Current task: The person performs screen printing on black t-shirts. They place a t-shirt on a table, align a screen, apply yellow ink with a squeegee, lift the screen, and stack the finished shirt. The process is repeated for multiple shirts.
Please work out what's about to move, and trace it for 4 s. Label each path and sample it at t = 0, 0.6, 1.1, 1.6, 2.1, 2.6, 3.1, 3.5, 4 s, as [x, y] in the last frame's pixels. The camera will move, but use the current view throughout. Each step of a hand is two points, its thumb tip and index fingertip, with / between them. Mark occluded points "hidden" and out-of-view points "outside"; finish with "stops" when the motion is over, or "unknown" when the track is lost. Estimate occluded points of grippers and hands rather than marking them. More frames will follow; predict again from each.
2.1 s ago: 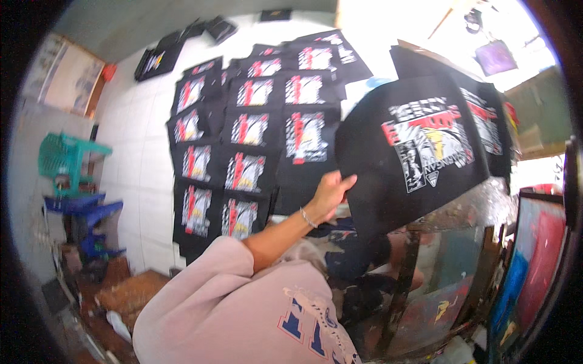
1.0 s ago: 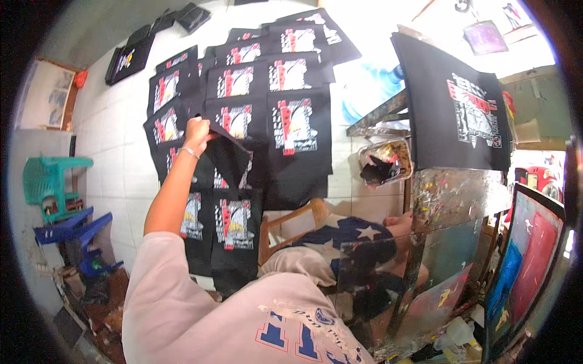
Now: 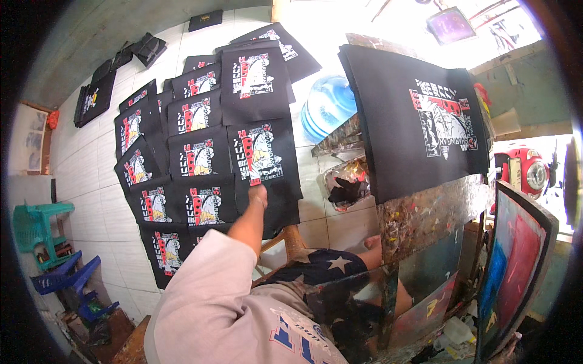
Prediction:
stack of black printed t-shirt panels: [421, 123] [421, 123] [437, 122] [431, 117] [429, 190] [418, 245] [425, 267] [420, 287] [414, 297]
screen printing frame: [516, 266] [508, 253] [513, 254] [519, 255] [520, 265] [509, 297] [510, 299] [507, 300] [506, 302]
left hand: [260, 185]/[261, 186] [329, 129]/[329, 131] [382, 90]/[379, 102] [363, 109]/[363, 113] [361, 212]/[365, 210] [344, 279]/[340, 261] [363, 301]/[349, 295] [369, 321]/[359, 312] [355, 341]/[335, 340]

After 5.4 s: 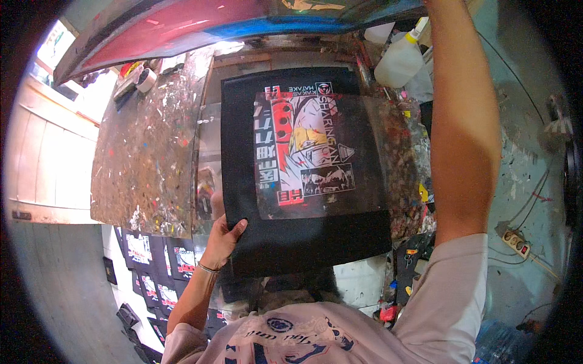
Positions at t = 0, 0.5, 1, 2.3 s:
stack of black printed t-shirt panels: [305, 168] [301, 167] [299, 179] [302, 187]
screen printing frame: [228, 18] [220, 31] [214, 41] [213, 48]
glass plate: [291, 284] [291, 284] [267, 278] [276, 275]
left hand: [246, 221]/[247, 215] [241, 218]/[244, 213] [199, 244]/[203, 254] [260, 301]/[266, 296]

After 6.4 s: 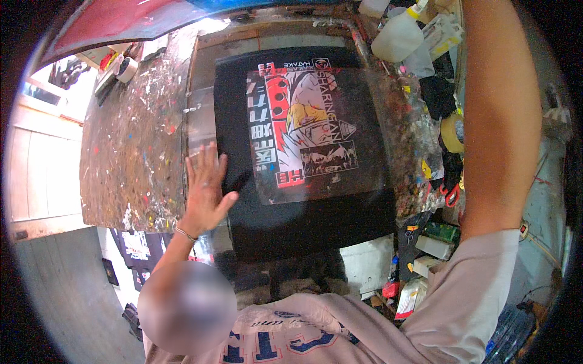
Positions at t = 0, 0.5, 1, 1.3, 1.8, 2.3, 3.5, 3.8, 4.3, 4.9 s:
stack of black printed t-shirt panels: [303, 153] [306, 151] [295, 221] stops
screen printing frame: hidden outside outside [241, 105] [253, 106] [255, 105] [249, 108] [248, 104] [252, 106] [246, 109]
wooden squeegee: hidden hidden hidden [302, 170] [307, 174] [307, 176] [298, 96] [296, 61] [304, 95] [293, 97]
left hand: [242, 198]/[224, 155] [258, 151]/[237, 137] [269, 103]/[205, 49] [238, 196]/[220, 178] [253, 199]/[229, 185] [254, 198]/[228, 189] [254, 196]/[230, 184] stops

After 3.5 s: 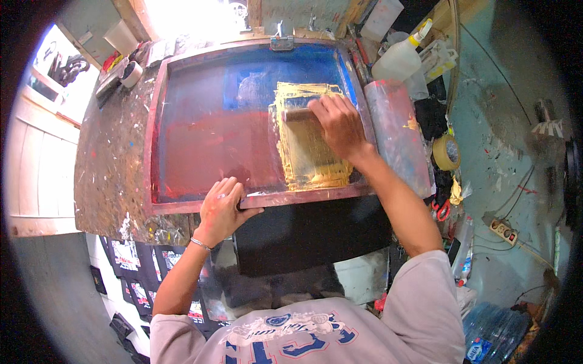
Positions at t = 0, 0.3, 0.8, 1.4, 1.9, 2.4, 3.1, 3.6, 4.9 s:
wooden squeegee: [308, 116] [306, 82] [313, 116] [303, 118] [304, 114] [305, 119] [305, 109] [301, 98] [299, 88]
right hand: [320, 114]/[315, 108] [315, 83]/[315, 69] [324, 118]/[321, 100] [316, 120]/[311, 102] [320, 122]/[315, 106] [325, 119]/[316, 103] [321, 111]/[312, 101] [318, 99]/[309, 88] [305, 95]/[302, 78]

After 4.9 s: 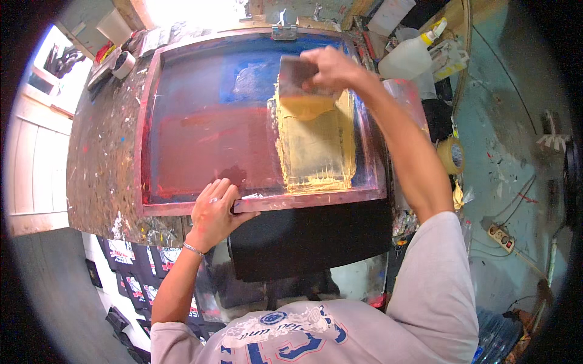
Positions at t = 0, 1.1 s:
wooden squeegee: [302, 77] [316, 168]
right hand: [308, 85]/[306, 67] [332, 162]/[323, 149]

